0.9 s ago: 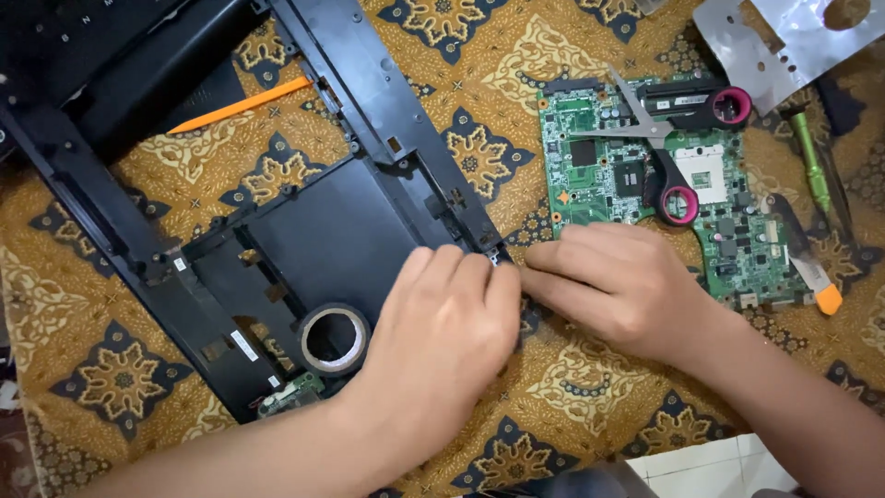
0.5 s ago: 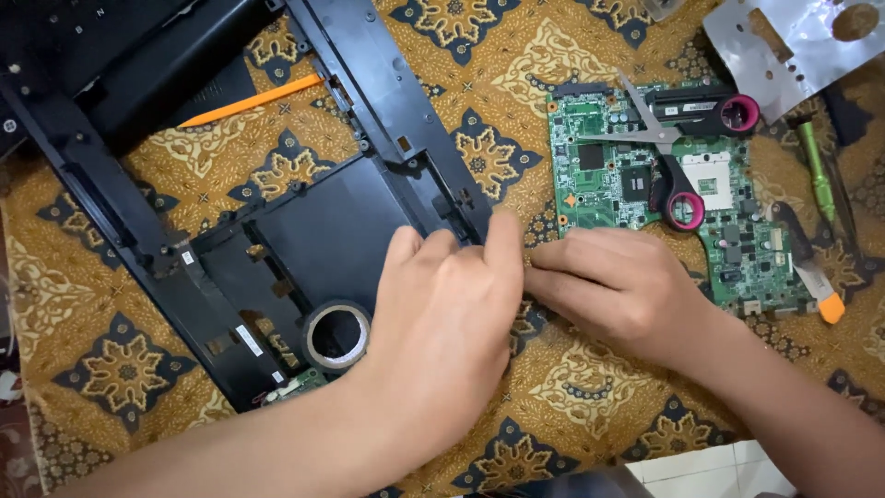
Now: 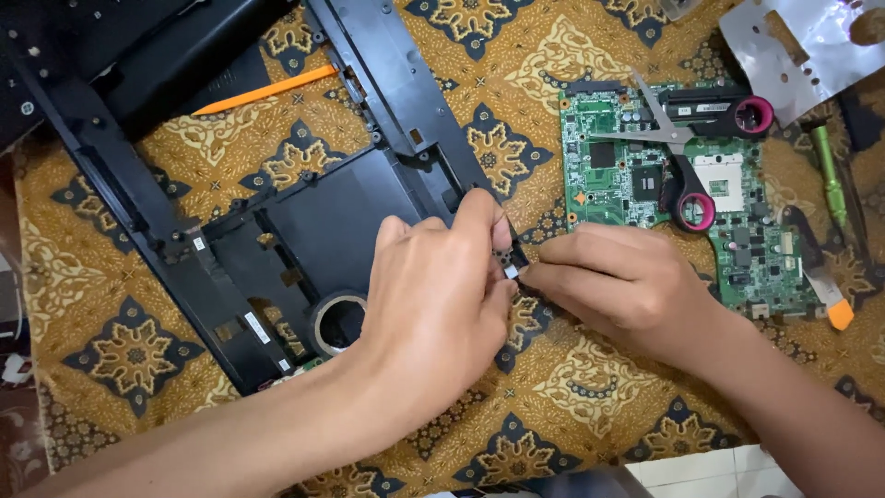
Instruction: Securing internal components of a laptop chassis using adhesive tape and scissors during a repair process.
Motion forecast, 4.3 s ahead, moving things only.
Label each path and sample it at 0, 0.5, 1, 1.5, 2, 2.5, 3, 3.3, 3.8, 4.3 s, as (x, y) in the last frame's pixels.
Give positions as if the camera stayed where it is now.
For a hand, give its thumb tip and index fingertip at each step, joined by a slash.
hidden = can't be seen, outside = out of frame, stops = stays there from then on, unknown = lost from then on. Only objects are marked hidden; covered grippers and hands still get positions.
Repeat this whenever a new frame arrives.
left hand: (486, 284)/(500, 251) (491, 316)/(493, 282) (466, 310)/(471, 284) (463, 295)/(472, 278) (484, 306)/(485, 285) (489, 308)/(483, 290) (498, 307)/(485, 284) (494, 276)/(481, 309) (494, 283)/(477, 292) (508, 279)/(495, 294)
right hand: (536, 287)/(531, 270) (536, 286)/(529, 269) (528, 299)/(511, 274) (513, 292)/(509, 272) (524, 282)/(526, 267) (537, 285)/(525, 269) (535, 278)/(530, 266) (543, 282)/(533, 264) (546, 284)/(532, 266) (539, 286)/(530, 267)

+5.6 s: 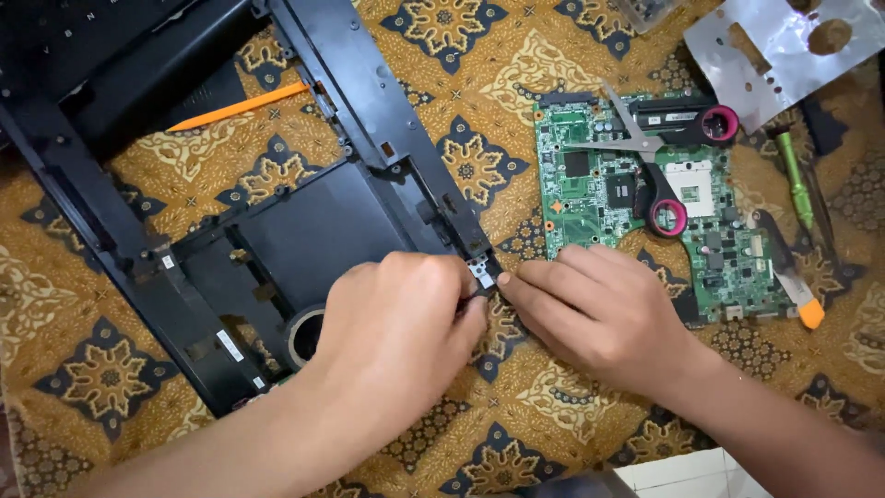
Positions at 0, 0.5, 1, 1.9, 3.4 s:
metal tweezers: (821, 214) (821, 214) (821, 214) hidden (492, 312)
left hand: (473, 296)/(440, 326) (478, 321)/(460, 292) (460, 318)/(469, 283) (462, 320)/(468, 294) (462, 312)/(468, 297)
right hand: (509, 298)/(510, 282) (533, 335)/(546, 311) (561, 333)/(550, 298) unknown

